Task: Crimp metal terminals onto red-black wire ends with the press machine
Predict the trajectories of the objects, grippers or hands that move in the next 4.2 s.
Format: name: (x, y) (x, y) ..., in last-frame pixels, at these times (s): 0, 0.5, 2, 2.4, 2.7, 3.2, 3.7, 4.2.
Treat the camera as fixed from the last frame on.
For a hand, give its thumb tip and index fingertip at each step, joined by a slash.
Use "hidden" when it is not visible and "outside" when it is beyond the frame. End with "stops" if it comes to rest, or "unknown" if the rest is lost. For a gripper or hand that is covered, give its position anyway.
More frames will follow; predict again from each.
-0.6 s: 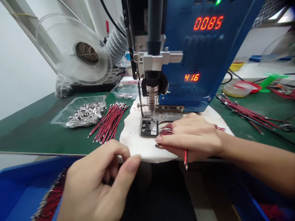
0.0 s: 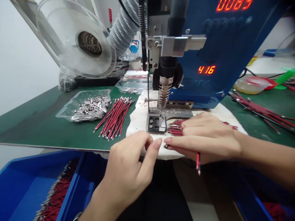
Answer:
red-black wire pair: (198, 160) (190, 152) (182, 114) (175, 117) (177, 117) (175, 117) (173, 117) (172, 114)
small metal terminal: (166, 146) (163, 138) (148, 131) (149, 126) (150, 123) (151, 117) (156, 112) (159, 114)
left hand: (156, 141)/(152, 153) (161, 144)/(160, 153) (147, 134)/(136, 135) (137, 121)/(130, 125) (135, 124)/(127, 125) (151, 122)/(139, 126) (154, 115)/(143, 121) (157, 118)/(146, 123)
right hand: (175, 143)/(170, 144) (173, 139)/(172, 143) (175, 117)/(175, 121) (174, 116)/(174, 123) (179, 118)/(182, 125) (174, 120)/(180, 123) (173, 120)/(178, 123) (169, 115)/(173, 117)

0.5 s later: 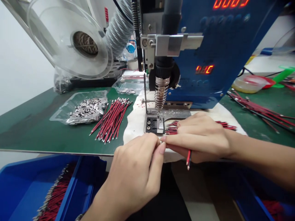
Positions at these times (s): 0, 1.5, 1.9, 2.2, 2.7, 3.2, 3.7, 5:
red-black wire pair: (189, 156) (180, 115) (173, 118) (175, 118) (173, 119) (172, 119) (170, 116) (167, 117)
small metal terminal: (161, 141) (146, 134) (147, 128) (147, 125) (149, 119) (153, 113) (157, 116) (157, 115)
left hand: (159, 147)/(159, 156) (144, 137)/(133, 139) (135, 123)/(128, 127) (133, 126)/(125, 127) (149, 125)/(136, 128) (152, 116)/(140, 123) (155, 119)/(144, 125) (155, 118)/(143, 125)
right hand: (172, 142)/(170, 146) (173, 119)/(174, 122) (173, 118)/(173, 124) (177, 120)/(181, 126) (172, 122)/(178, 124) (172, 122)/(176, 124) (167, 116)/(171, 119) (163, 118)/(168, 122)

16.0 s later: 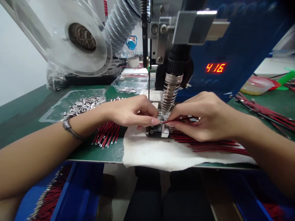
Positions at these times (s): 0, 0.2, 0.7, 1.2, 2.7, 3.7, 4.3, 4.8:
red-black wire pair: (183, 120) (184, 119) (184, 121) (184, 122) (190, 127) (189, 129) (188, 123) (187, 121)
left hand: (160, 125)/(143, 129) (159, 125)/(144, 129) (159, 125)/(144, 129) (156, 130)/(145, 129) (159, 114)/(142, 109) (156, 125)/(139, 110) (157, 124)/(139, 110) (157, 122)/(140, 110)
right hand: (174, 124)/(171, 126) (174, 125)/(171, 126) (172, 126)/(171, 129) (173, 126)/(174, 132) (178, 126)/(180, 132) (177, 125)/(177, 130) (176, 121)/(178, 126) (177, 121)/(175, 125)

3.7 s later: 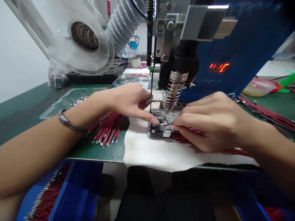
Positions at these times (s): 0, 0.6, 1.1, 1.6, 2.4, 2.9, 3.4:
red-black wire pair: (191, 129) (190, 123) (189, 121) (188, 121) (189, 123) (192, 123) (188, 117)
small metal terminal: (164, 125) (164, 120) (163, 120) (163, 120) (164, 120) (168, 130) (168, 123)
right hand: (179, 125)/(179, 130) (178, 121)/(180, 126) (179, 121)/(176, 125) (177, 121)/(177, 126) (175, 123)/(175, 125) (182, 118)/(183, 123) (182, 117)/(182, 123)

